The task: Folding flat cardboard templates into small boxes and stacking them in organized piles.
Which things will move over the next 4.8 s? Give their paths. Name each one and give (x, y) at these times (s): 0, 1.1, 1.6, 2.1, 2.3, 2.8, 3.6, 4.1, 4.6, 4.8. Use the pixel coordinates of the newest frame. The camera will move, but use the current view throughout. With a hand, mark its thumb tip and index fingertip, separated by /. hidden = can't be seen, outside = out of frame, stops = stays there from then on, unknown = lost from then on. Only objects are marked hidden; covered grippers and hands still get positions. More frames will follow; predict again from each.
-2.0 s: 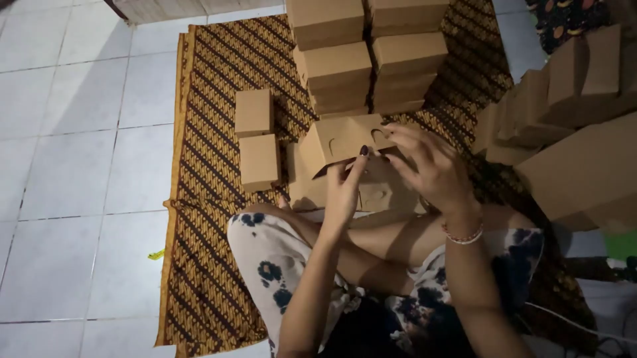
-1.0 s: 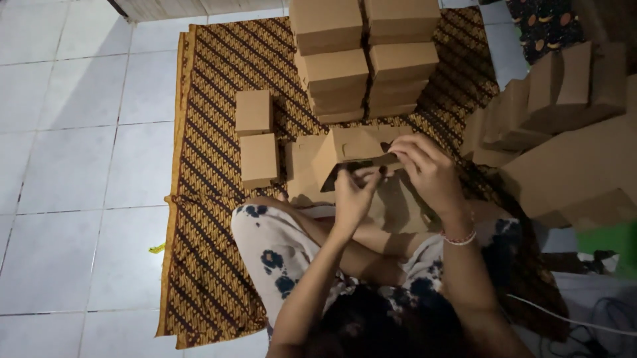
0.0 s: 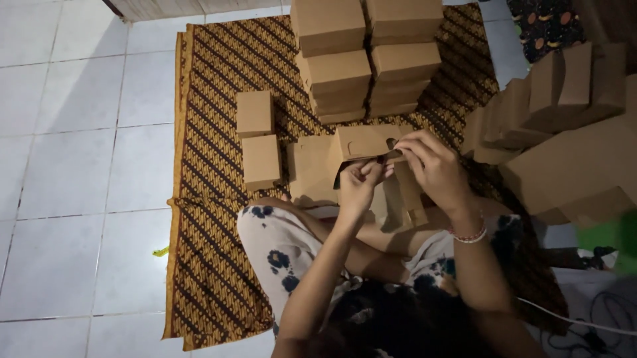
brown cardboard box: (376, 164) (363, 151) (351, 155) (378, 170) (386, 171) (405, 165) (401, 191) (402, 195) (396, 194) (397, 196)
left hand: (380, 167)/(378, 155) (367, 145)/(365, 145) (338, 147)/(338, 142) (329, 170)/(338, 167) (331, 171)/(343, 169) (375, 174)/(367, 157) (365, 151)/(361, 140) (350, 152)/(365, 138) (346, 149)/(357, 136) (346, 150)/(356, 137)
right hand: (402, 147)/(397, 148) (408, 163)/(390, 135) (441, 167)/(437, 142) (446, 173)/(448, 155) (443, 202)/(431, 170) (463, 165)/(468, 125) (461, 176)/(453, 138) (458, 180)/(454, 138) (451, 176)/(450, 137) (453, 168)/(454, 129)

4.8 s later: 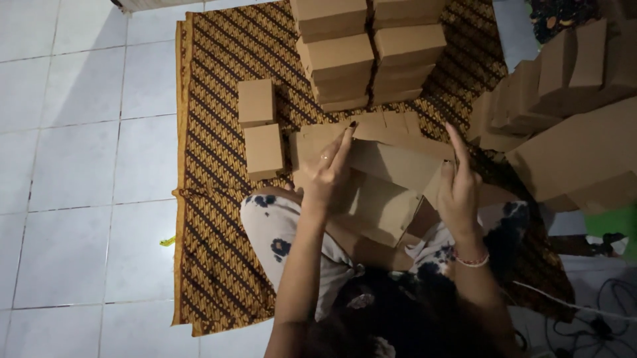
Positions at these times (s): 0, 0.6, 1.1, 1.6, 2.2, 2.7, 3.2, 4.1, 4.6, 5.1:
brown cardboard box: (393, 187) (388, 167) (391, 162) (372, 169) (364, 172) (374, 169) (393, 174) stops
left hand: (341, 141)/(351, 128) (271, 168)/(294, 132) (296, 182)/(320, 167) (306, 162)/(348, 159) (303, 156)/(336, 154) (323, 164)/(331, 153) (352, 160)/(332, 127) (354, 153)/(359, 138) (344, 154)/(348, 144) (353, 151)/(358, 134)
right hand: (450, 157)/(450, 116) (458, 149)/(463, 118) (462, 154)/(476, 122) (428, 171)/(416, 149) (421, 180)/(399, 160) (382, 210)/(406, 156) (403, 212)/(437, 163) (404, 217)/(439, 168) stops

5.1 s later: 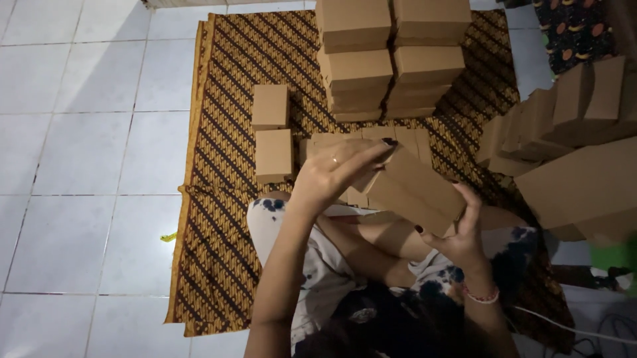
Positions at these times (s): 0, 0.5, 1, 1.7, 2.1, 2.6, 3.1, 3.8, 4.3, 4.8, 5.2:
brown cardboard box: (413, 189) (412, 193) (410, 188) (408, 189) (408, 191) (407, 193) (407, 191) (403, 195) (415, 189) (397, 169) (385, 176)
left hand: (377, 162)/(385, 146) (368, 157)/(389, 157) (360, 159)/(373, 147) (365, 155)/(374, 141) (367, 158)/(376, 152) (362, 172)/(371, 154) (364, 160)/(371, 147) (355, 164)/(370, 155) (373, 213)/(371, 168) (359, 170)/(346, 135) (359, 200)/(339, 161)
right hand: (415, 232)/(454, 185) (415, 231)/(452, 183) (419, 229)/(458, 183) (415, 229)/(450, 180) (414, 230)/(453, 180) (419, 233)/(454, 180) (416, 233)/(454, 181) (407, 248)/(451, 192) (418, 230)/(466, 186) (404, 209)/(423, 191) (417, 175)/(428, 152)

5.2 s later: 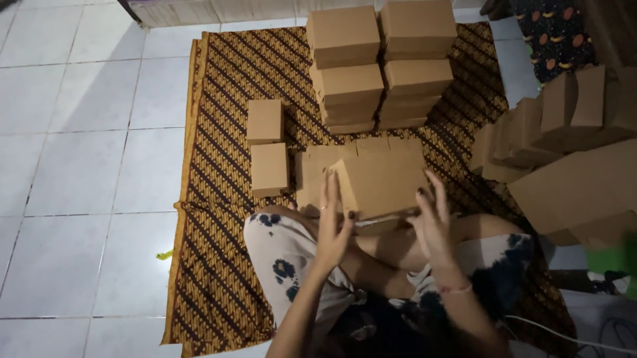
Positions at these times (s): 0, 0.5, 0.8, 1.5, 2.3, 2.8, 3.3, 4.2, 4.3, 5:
brown cardboard box: (380, 185) (390, 77) (388, 74) (385, 71) (386, 10) (386, 13) (383, 15) (388, 6) stops
brown cardboard box template: (320, 164) (320, 164) (320, 164) (320, 164) (320, 164) (320, 164) (320, 164) (320, 164) (320, 164) (379, 174)
left hand: (356, 209)/(334, 171) (282, 218)/(270, 203) (283, 213)/(279, 203) (284, 214)/(279, 202) (286, 215)/(283, 203) (286, 213)/(283, 201) (286, 213)/(282, 202) (286, 217)/(282, 207) (289, 215)/(286, 205) (292, 217)/(289, 209)
right hand: (411, 183)/(421, 160) (421, 72)/(428, 64) (420, 69)/(427, 62) (415, 73)/(424, 62) (418, 2)/outside (417, 5)/(426, 1) (417, 7)/(425, 2) (398, 185)/(416, 176) (400, 185)/(413, 176) (409, 169)/(414, 175)

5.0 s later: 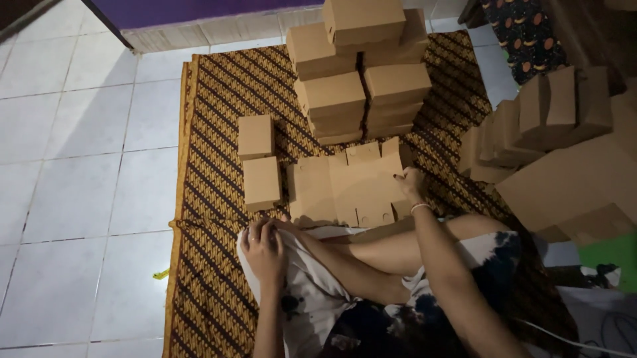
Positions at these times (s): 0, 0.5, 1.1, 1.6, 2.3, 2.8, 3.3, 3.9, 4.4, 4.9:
brown cardboard box template: (352, 185) (352, 185) (353, 178) (364, 190) (385, 233) (377, 243) (392, 240) (390, 228) (410, 212) (362, 228)
left hand: (278, 230)/(274, 222) (279, 231)/(276, 224) (280, 231)/(278, 224) (342, 219)/(308, 193) (335, 258)/(330, 219) (327, 275)/(335, 247) (349, 272)/(353, 253) (333, 255)/(341, 234) unknown
right hand: (397, 176)/(402, 181) (398, 170)/(400, 167) (401, 167)/(402, 153) (397, 202)/(387, 182) (377, 243)/(364, 228) (362, 214)/(347, 197) (364, 211)/(365, 201) (383, 196)/(378, 189) (393, 198)/(399, 196) (375, 216)/(385, 210)

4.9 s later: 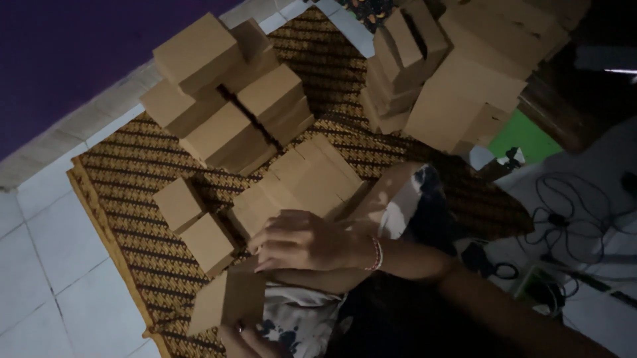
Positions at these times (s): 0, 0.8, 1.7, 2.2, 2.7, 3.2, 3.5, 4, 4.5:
brown cardboard box template: (254, 283) (241, 265) (243, 268) (241, 264) (237, 263) (239, 257) (243, 259) (251, 265) (247, 266)
left hand: (249, 328)/(248, 314) (282, 283)/(269, 270) (288, 276)/(277, 265) (284, 276)/(270, 266) (287, 271)/(272, 266) (287, 266)/(271, 254) (293, 266)/(276, 255) (308, 266)/(296, 256) (307, 263)/(286, 251)
right hand: (258, 267)/(264, 256) (280, 261)/(289, 255) (286, 260)/(294, 253) (290, 266)/(293, 255) (288, 259)/(297, 257) (291, 247)/(299, 247) (294, 249)/(302, 249) (305, 250)/(315, 250) (290, 249)/(293, 251)

